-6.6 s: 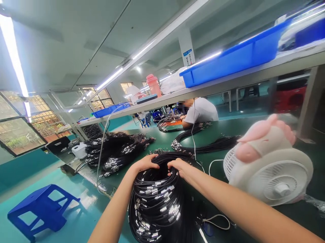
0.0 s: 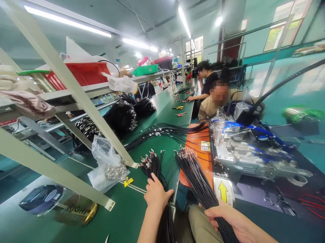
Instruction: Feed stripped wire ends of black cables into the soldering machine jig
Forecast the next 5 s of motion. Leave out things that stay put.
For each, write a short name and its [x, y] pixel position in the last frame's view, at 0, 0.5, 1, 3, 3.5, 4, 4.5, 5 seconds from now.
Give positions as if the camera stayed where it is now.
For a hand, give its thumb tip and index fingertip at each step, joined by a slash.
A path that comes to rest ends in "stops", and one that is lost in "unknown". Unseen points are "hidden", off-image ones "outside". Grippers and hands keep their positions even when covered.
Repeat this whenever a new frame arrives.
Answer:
large bundle of black cables: [201, 189] [158, 218] [167, 130] [170, 151] [175, 157] [172, 165] [175, 166] [177, 167]
left hand: [170, 186]/[154, 171] [150, 172]/[149, 171] [157, 164]/[155, 163] [168, 168]/[172, 171] [174, 179]/[171, 171] [161, 170]/[159, 164] [173, 175]/[172, 171] [179, 178]/[179, 172]

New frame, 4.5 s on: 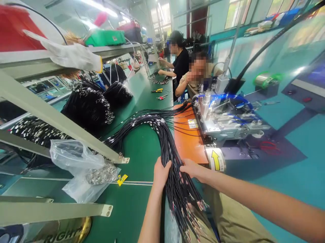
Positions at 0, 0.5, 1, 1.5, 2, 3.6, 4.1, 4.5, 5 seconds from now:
large bundle of black cables: [169, 150] [168, 148] [160, 145] [159, 135] [161, 145] hidden [163, 147] [163, 139] [163, 139]
small bunch of black cables with stripped ends: hidden hidden hidden [198, 164] [206, 163] hidden [218, 159] [215, 157] [213, 153]
left hand: [169, 159]/[166, 156] [174, 160]/[173, 154] [191, 176]/[185, 165] [181, 147]/[178, 142] [193, 164]/[194, 170] unknown
right hand: [181, 172]/[177, 169] [185, 171]/[183, 173] [180, 156]/[179, 158] [185, 152]/[186, 153] [191, 153]/[191, 153] unknown

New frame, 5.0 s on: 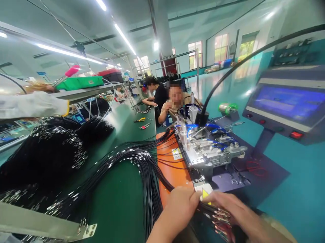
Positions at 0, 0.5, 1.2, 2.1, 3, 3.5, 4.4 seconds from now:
small bunch of black cables with stripped ends: [206, 208] [193, 199] [184, 228] [192, 185] [189, 185] [190, 183] [187, 184]
left hand: [196, 198]/[198, 196] [186, 197]/[194, 193] [179, 234]/[183, 236] [202, 183]/[200, 191] [198, 183]/[197, 189] [199, 184]/[198, 188] [198, 184]/[198, 187]
right hand: [211, 195]/[205, 205] [194, 197]/[188, 194] [205, 215]/[201, 221] [204, 181]/[203, 185] [202, 188]/[200, 197] [199, 177]/[202, 185] [200, 181]/[198, 184]

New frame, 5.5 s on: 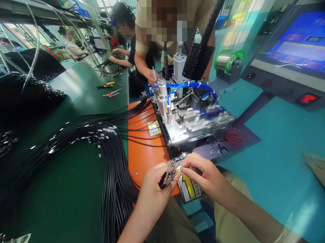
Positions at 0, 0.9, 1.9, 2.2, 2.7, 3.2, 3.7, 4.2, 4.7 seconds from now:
small bunch of black cables with stripped ends: [168, 177] [171, 158] [180, 167] [180, 165] [182, 160] [174, 161] [174, 162] [175, 161] [177, 160]
single black cable with stripped end: [178, 170] [181, 152] [183, 152] [183, 152] [183, 150] [181, 152] [181, 152] [182, 151] [159, 151]
left hand: [181, 173]/[178, 185] [174, 158]/[176, 162] [167, 164]/[183, 155] [166, 162]/[184, 154] [174, 158]/[187, 154] [165, 162]/[176, 160] [166, 161]/[175, 162] [168, 160]/[175, 163] [171, 157]/[178, 150]
right hand: [182, 167]/[186, 178] [190, 151]/[187, 156] [189, 150]/[188, 155] [189, 149]/[190, 155] [188, 152]/[191, 156] [188, 150]/[190, 155] [188, 151]/[189, 155] [190, 148]/[190, 153] [187, 157]/[184, 158]

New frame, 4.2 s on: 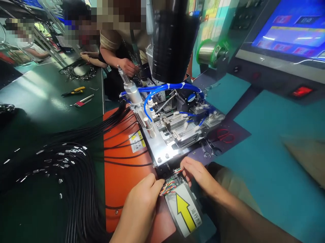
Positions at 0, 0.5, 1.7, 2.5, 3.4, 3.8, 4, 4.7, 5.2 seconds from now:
small bunch of black cables with stripped ends: [166, 188] [168, 191] [160, 195] [163, 197] [160, 195] [162, 197] [162, 196] [160, 192] [164, 193]
single black cable with stripped end: [174, 171] [141, 185] stops
left hand: [156, 188]/[167, 188] [160, 187]/[168, 174] [178, 198]/[169, 216] [171, 193]/[161, 209] [166, 193]/[163, 207] [169, 196]/[166, 210] [168, 195]/[166, 209] [171, 189]/[169, 202] [172, 194]/[170, 206]
right hand: [183, 165]/[183, 171] [181, 184]/[176, 186] [179, 197]/[180, 210] [172, 194]/[176, 201] [172, 186]/[174, 195] [172, 189]/[174, 198] [173, 188]/[172, 198] [176, 184]/[178, 194] [176, 185]/[179, 199]

